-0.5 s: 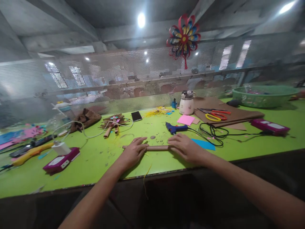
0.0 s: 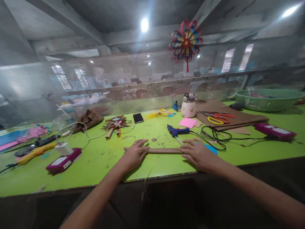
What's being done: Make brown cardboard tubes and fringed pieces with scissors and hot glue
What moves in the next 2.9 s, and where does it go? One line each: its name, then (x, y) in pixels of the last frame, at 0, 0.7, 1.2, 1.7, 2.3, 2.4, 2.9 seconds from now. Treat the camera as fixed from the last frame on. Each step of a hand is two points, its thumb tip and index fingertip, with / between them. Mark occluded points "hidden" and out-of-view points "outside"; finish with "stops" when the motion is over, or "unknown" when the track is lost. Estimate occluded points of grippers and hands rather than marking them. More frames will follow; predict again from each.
brown cardboard tube: (159, 151) (157, 151) (154, 152) (154, 152) (153, 153) (149, 153) (152, 154)
left hand: (148, 151)/(151, 149) (148, 151)/(151, 151) (147, 151)/(150, 151) (147, 152)/(150, 152) (147, 151)/(150, 149) (140, 144)/(143, 140) (142, 149)/(145, 146)
right hand: (183, 155)/(179, 153) (175, 158)/(179, 159) (167, 157)/(168, 156) (171, 155)/(172, 155) (170, 153)/(172, 156) stops

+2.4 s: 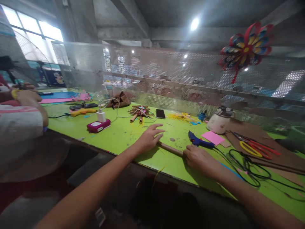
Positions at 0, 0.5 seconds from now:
left hand: (162, 135)/(165, 133) (163, 141)/(166, 139)

